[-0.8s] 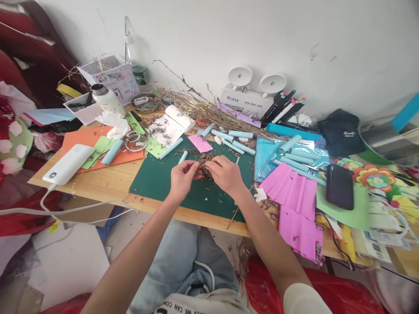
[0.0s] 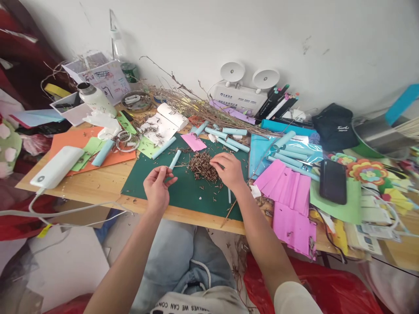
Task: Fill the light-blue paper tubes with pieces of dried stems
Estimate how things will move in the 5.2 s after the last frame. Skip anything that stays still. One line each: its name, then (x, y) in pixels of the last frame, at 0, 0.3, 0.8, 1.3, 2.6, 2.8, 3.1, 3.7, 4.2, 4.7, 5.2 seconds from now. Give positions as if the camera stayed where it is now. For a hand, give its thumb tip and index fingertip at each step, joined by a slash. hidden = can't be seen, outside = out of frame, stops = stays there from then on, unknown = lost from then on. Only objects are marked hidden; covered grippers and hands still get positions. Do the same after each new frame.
small pink paper sheet: (194, 141) (194, 141) (194, 141) (189, 136) (108, 153) stops
thin dried stem: (177, 167) (177, 172) (153, 210) hidden hidden hidden hidden hidden hidden hidden hidden
thin dried stem: hidden hidden hidden hidden hidden hidden hidden (205, 141) (202, 152) (210, 154) (208, 163)
left hand: (165, 167)/(166, 168) (164, 169)/(164, 172) (149, 209)/(151, 211) (143, 240)/(141, 248) (170, 158)/(173, 151) (193, 162)/(196, 157) (187, 148)/(191, 143) (194, 140)/(198, 143) (188, 150)/(191, 150) (204, 158)/(209, 150) (200, 170)/(202, 173)
right hand: (212, 161)/(208, 163) (209, 162)/(205, 163) (210, 159)/(206, 160) (198, 142)/(198, 145) (214, 161)/(214, 155) (212, 156)/(207, 153) (208, 152)/(205, 151) (213, 150)/(210, 146) (218, 154)/(215, 156) (214, 152)/(213, 154) (214, 152)/(214, 154)

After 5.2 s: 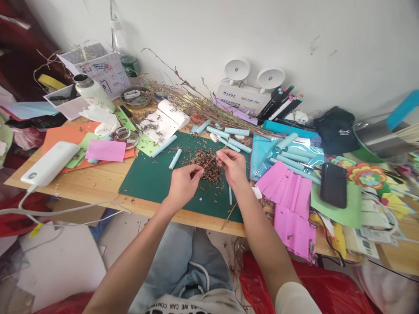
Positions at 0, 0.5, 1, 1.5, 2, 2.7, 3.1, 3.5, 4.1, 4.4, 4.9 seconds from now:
thin dried stem: (211, 163) (207, 167) (205, 161) (209, 163) (204, 160) (204, 163) (206, 170) (209, 165) (273, 152) (243, 149) hidden
left hand: (202, 171)/(204, 174) (203, 178)/(202, 182) (202, 176)/(202, 179) (205, 180)/(206, 185) (202, 177)/(202, 180) (198, 179)/(200, 180) (194, 184)/(197, 185) (194, 181)/(197, 179) (191, 151)/(192, 151) (195, 147)/(195, 150) (193, 148)/(194, 150)
right hand: (217, 152)/(217, 154) (213, 156)/(214, 163) (208, 161)/(207, 168) (212, 154)/(209, 157) (217, 152)/(215, 164) (208, 160)/(208, 166) (217, 151)/(214, 157) (225, 148)/(222, 154) (280, 148)/(278, 155) (250, 150)/(251, 149) (218, 155)/(215, 156)

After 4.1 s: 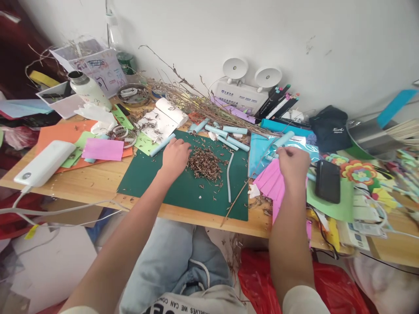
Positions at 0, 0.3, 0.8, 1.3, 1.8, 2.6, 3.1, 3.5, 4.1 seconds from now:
thin dried stem: (270, 150) (241, 147) hidden hidden hidden hidden hidden hidden hidden
left hand: (190, 149)/(191, 150) (193, 145)/(194, 148) (192, 146)/(192, 149) (205, 158)/(207, 158) (197, 166)/(200, 168) (203, 162)/(204, 165) (199, 159)/(203, 158) (195, 157)/(196, 156) (199, 161)/(205, 153)
right hand: (277, 146)/(275, 152) (248, 148)/(249, 147) (216, 153)/(213, 155) (210, 157)/(207, 157) (218, 152)/(217, 157) (217, 152)/(218, 159) (217, 154)/(216, 160) (230, 152)/(227, 157) (229, 151)/(229, 148)

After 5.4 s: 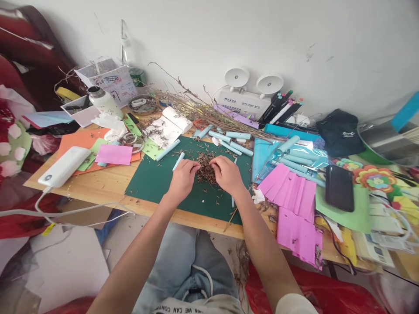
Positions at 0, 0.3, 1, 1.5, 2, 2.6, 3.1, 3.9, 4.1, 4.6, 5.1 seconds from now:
thin dried stem: (205, 164) (204, 164) (210, 160) (214, 159) (211, 157) (215, 159) (217, 159) (206, 165) stops
left hand: (197, 165)/(199, 167) (197, 165)/(199, 167) (200, 166)/(201, 161) (211, 162)/(213, 160) (202, 159)/(205, 157) (215, 158)/(214, 159) (209, 161)/(212, 164) (199, 171)/(203, 168) (197, 172)/(202, 169) (194, 168)/(198, 167) (197, 171)/(201, 170)
right hand: (214, 163)/(209, 165) (209, 166)/(207, 163) (220, 158)/(218, 161) (217, 160)/(213, 163) (219, 160)/(216, 163) (218, 160)/(216, 165) (223, 157)/(221, 161) (212, 164)/(211, 168) (211, 163)/(211, 170) (210, 164)/(208, 163) (210, 164)/(207, 168)

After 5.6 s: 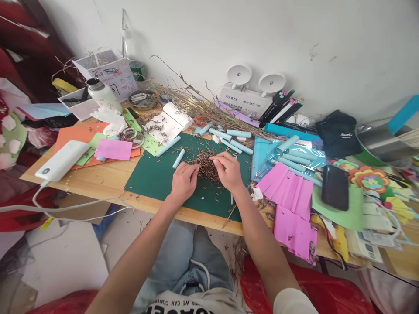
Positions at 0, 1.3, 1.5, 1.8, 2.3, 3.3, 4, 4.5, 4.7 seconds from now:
left hand: (198, 169)/(202, 168) (199, 170)/(203, 169) (199, 171)/(203, 170) (200, 170)/(203, 169) (200, 170)/(203, 170) (200, 171)/(203, 169) (203, 169)/(206, 166) (178, 149)/(180, 150) (180, 146)/(180, 150)
right hand: (214, 160)/(210, 162) (209, 166)/(205, 167) (210, 164)/(207, 167) (208, 166)/(205, 166) (210, 164)/(207, 165) (212, 163)/(210, 166) (207, 165)/(205, 167) (215, 227)/(204, 215) (205, 187)/(200, 183)

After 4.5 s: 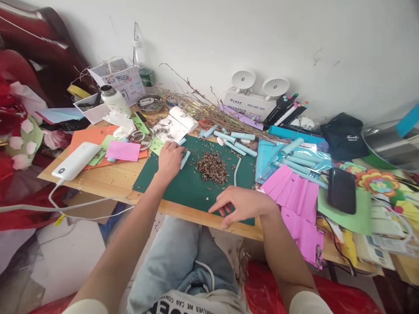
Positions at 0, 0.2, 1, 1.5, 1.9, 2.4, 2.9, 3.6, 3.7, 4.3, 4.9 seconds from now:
thin dried stem: hidden hidden (213, 159) (215, 161) (213, 162) (211, 163) (212, 164) (192, 173) (187, 188) hidden hidden
left hand: (183, 151)/(185, 152) (185, 148)/(185, 152) (215, 160)/(214, 164) (213, 164)/(213, 164) (208, 166)/(210, 164) (206, 167)/(208, 166) (207, 167)/(210, 166) (188, 177)/(190, 175) (182, 191)/(185, 191) (187, 169)/(184, 164) (186, 159)/(186, 160)
right hand: (220, 226)/(209, 214) (210, 187)/(205, 183) (215, 162)/(213, 161) (219, 159)/(216, 161) (220, 162)/(215, 161) (215, 163)/(212, 162) (218, 163)/(213, 163) (221, 162)/(218, 166) stops

